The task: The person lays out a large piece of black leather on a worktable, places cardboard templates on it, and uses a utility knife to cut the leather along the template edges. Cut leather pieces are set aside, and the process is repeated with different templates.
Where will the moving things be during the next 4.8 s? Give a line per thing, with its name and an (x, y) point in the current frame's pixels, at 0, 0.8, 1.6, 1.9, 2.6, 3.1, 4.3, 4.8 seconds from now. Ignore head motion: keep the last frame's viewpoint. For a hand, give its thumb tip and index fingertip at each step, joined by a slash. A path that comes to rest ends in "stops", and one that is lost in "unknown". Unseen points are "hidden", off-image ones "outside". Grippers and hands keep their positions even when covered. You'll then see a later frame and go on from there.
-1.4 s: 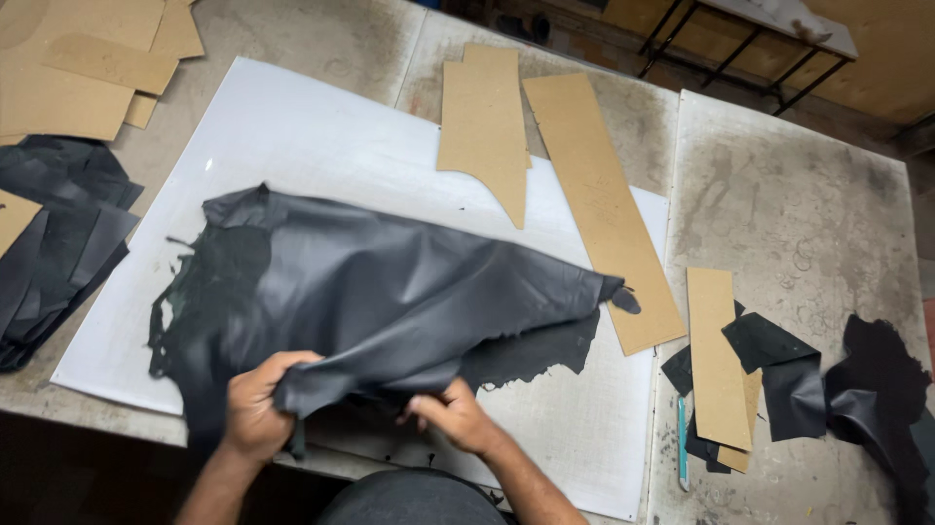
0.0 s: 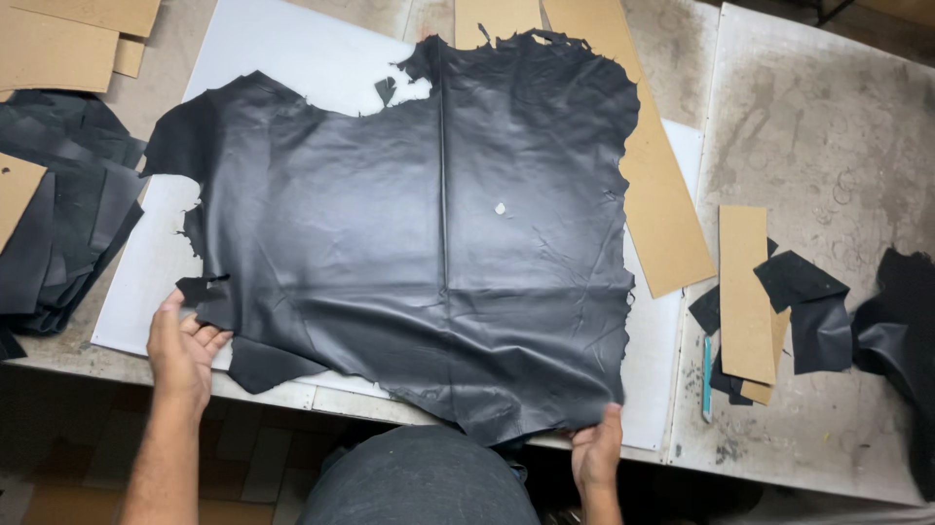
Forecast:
large black leather hide: (424, 241) (422, 249) (414, 257) (412, 251) (384, 301) (401, 298) (387, 318) (395, 318)
left hand: (189, 304)/(185, 286) (238, 310)/(221, 290) (237, 308)/(221, 330) (251, 325)/(229, 325) (174, 348)/(153, 344) (169, 286)/(169, 279) (639, 366)/(641, 312) (281, 278)/(225, 244)
right hand: (615, 406)/(597, 385) (555, 441)/(581, 424) (547, 449)/(559, 441) (549, 446)/(562, 438) (572, 457)/(573, 446) (576, 370)/(585, 390) (652, 391)/(643, 388) (722, 303)/(717, 298)

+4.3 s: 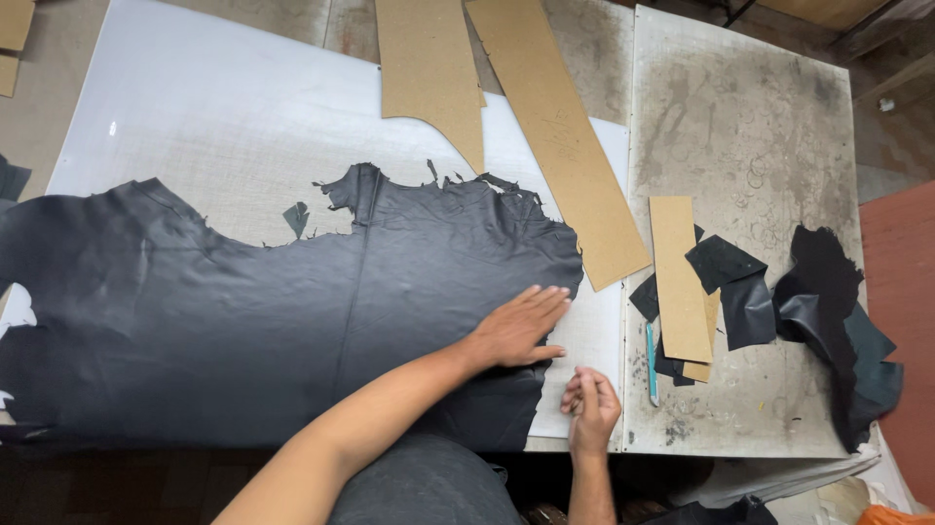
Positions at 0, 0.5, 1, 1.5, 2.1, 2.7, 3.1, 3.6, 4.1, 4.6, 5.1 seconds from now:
long rectangular cardboard template: (555, 131) (555, 131) (594, 178) (364, 340) (380, 123) (424, 304) (375, 310) (364, 322) (358, 288) (326, 306) (326, 306)
left hand: (568, 353)/(568, 296) (159, 300)/(83, 266) (113, 311)/(30, 277) (24, 340)/outside (364, 271)/(368, 242) (309, 297)/(291, 248) (218, 387)/(164, 338) (230, 372)/(178, 316) (223, 352)/(171, 324) (64, 328)/(25, 317) outside
right hand: (586, 373)/(578, 370) (651, 276)/(647, 271) (710, 295)/(711, 295) (538, 337)/(547, 314) (464, 364)/(490, 326) (555, 286)/(564, 262) (566, 320)/(575, 301) (567, 363)/(570, 356) (559, 304)/(566, 283) (551, 272)/(564, 264) (540, 284)/(558, 273)

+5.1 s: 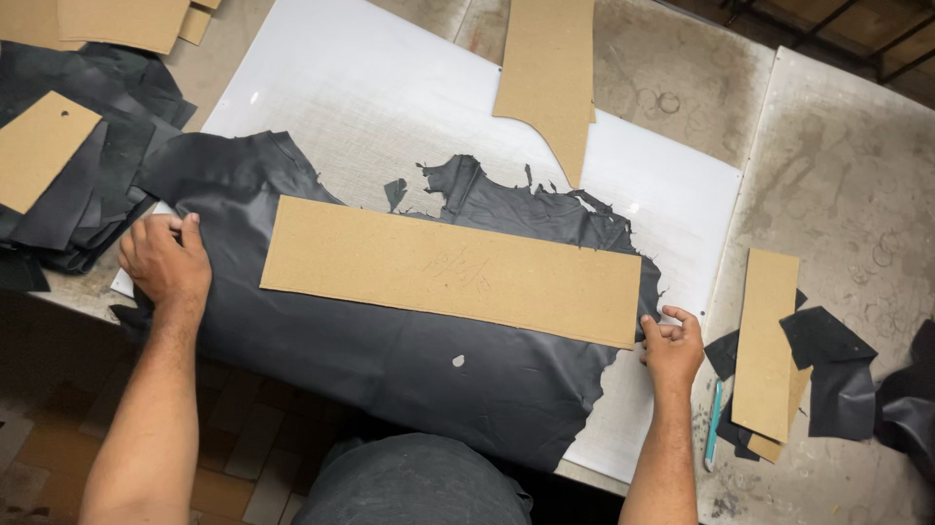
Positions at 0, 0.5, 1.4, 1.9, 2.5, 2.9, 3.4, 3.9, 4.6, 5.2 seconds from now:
large black leather hide: (402, 306) (413, 320) (437, 324) (424, 326) (416, 328) (418, 327) (406, 323) stops
long rectangular cardboard template: (453, 271) (453, 271) (453, 271) (477, 313) (492, 309) (490, 305) (477, 302) (472, 310) (501, 355) (450, 319)
left hand: (197, 219)/(183, 234) (229, 203)/(204, 209) (438, 275)/(444, 242) (630, 401)/(649, 358) (646, 387)/(670, 351) (648, 394)/(674, 348) (476, 318)/(484, 273) (307, 288)/(290, 261) (384, 448)/(403, 451) (311, 315)/(300, 276)
right hand: (648, 323)/(668, 316) (649, 394)/(655, 387) (668, 376)/(669, 368) (673, 330)/(680, 340) (639, 416)/(649, 448) (648, 426)/(663, 441) (632, 431)/(646, 413) (630, 435)/(641, 420) (617, 396)/(626, 382) (628, 424)/(641, 405)

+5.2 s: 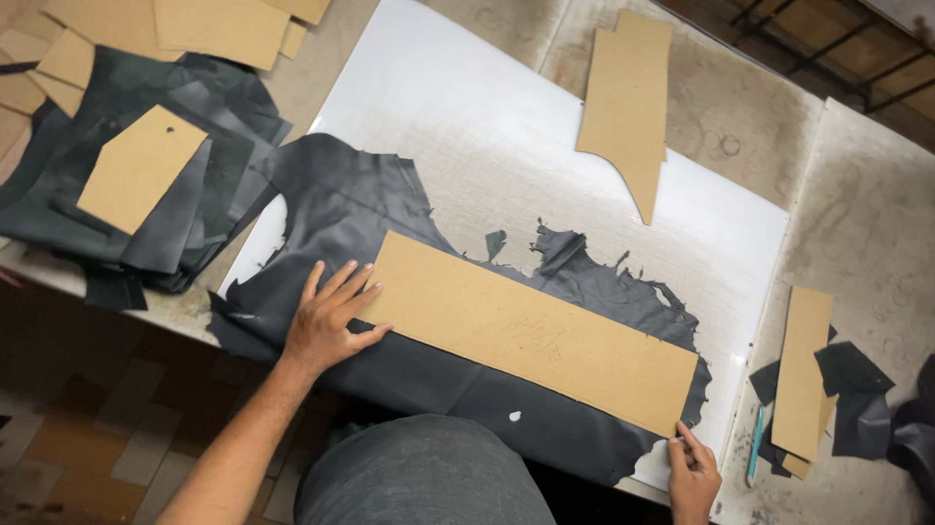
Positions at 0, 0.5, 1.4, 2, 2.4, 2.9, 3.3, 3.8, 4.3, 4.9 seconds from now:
teal utility knife: (755, 445) (755, 445) (755, 445) (755, 445) (755, 445) (797, 480) (708, 394) (709, 440) (709, 490) (405, 302)
left hand: (387, 326)/(378, 286) (395, 322)/(389, 271) (357, 305)/(350, 263) (355, 313)/(335, 278) (351, 314)/(333, 277) (658, 403)/(675, 362) (690, 431)/(715, 366) (683, 419)/(714, 355) (660, 408)/(676, 365) (446, 370)/(421, 334)
right hand: (672, 437)/(684, 419) (678, 436)/(684, 422) (721, 470)/(728, 462) (706, 452)/(706, 429) (765, 470)/(764, 453) (797, 493)/(819, 477) (727, 411)/(734, 393) (707, 417)/(713, 395) (745, 503)/(724, 478) (408, 317)/(390, 301)

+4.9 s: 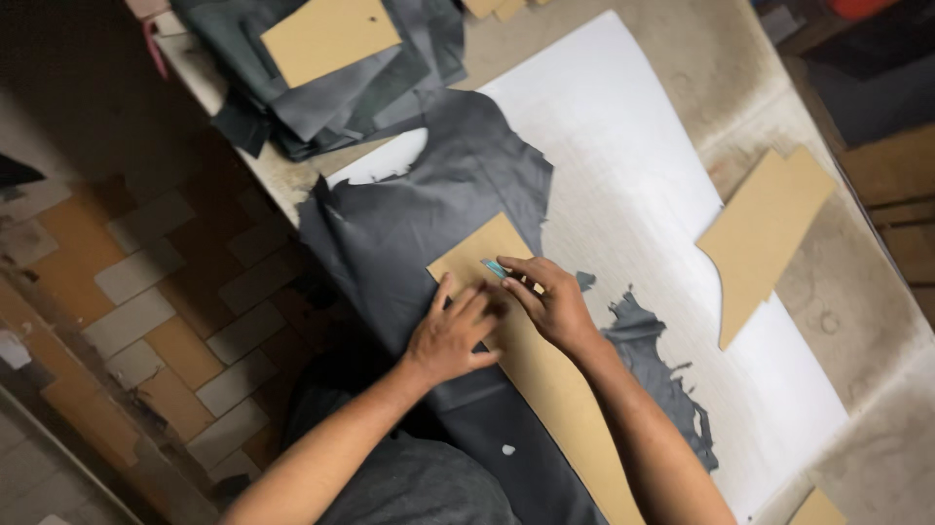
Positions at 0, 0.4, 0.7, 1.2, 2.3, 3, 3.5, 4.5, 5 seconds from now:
teal utility knife: (500, 271) (480, 222) (515, 210) (591, 210) hidden hidden (506, 336) (759, 493) (772, 489)
left hand: (501, 352)/(500, 306) (503, 372)/(496, 317) (502, 380)/(501, 323) (505, 375)/(502, 320) (516, 328)/(519, 238) (476, 253)/(541, 260) (503, 251)/(554, 278) (466, 233)/(532, 262) (467, 229)/(536, 261)
right hand: (509, 283)/(502, 260) (457, 280)/(431, 266) (487, 261)/(465, 248) (597, 224)/(575, 206) (705, 472)/(702, 447) (479, 322)/(484, 300) (452, 304)/(453, 278) (691, 477)/(695, 465) (683, 459)/(676, 448)

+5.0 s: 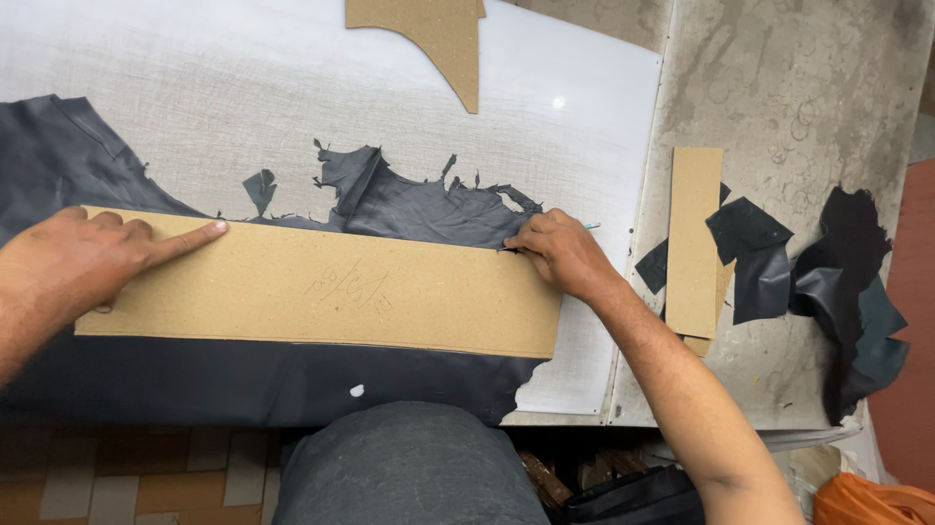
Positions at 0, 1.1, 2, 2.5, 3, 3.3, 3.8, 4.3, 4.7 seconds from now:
long rectangular cardboard template: (321, 286) (343, 287) (266, 216) (241, 144) (212, 57) stops
teal utility knife: (562, 233) (646, 246) (641, 298) (759, 321) (753, 359) (765, 368) (526, 213) (523, 246) (358, 209)
long rectangular leather panel: hidden hidden (290, 220) (249, 142) (185, 20) stops
medium cardboard strip template: (694, 242) (694, 242) (694, 242) (715, 244) (783, 234) stops
small cardboard rectangle template: (710, 318) (710, 318) (710, 318) (710, 318) (746, 307) (741, 290) (448, 209) (441, 212) (395, 207)
ragged black leather offcut: hidden hidden (529, 233) (529, 233) (529, 233) (436, 219) (446, 189) (429, 181) (429, 181)
left hand: (100, 282)/(218, 228) (187, 292)/(167, 229) (160, 280)/(146, 224) unknown
right hand: (521, 250)/(510, 247) (629, 232)/(630, 213) (634, 284)/(623, 271) (702, 324)/(774, 302) (710, 345)/(748, 364) (732, 334)/(749, 339) (505, 215)/(514, 201) (499, 245)/(503, 234) (373, 211)/(356, 194)

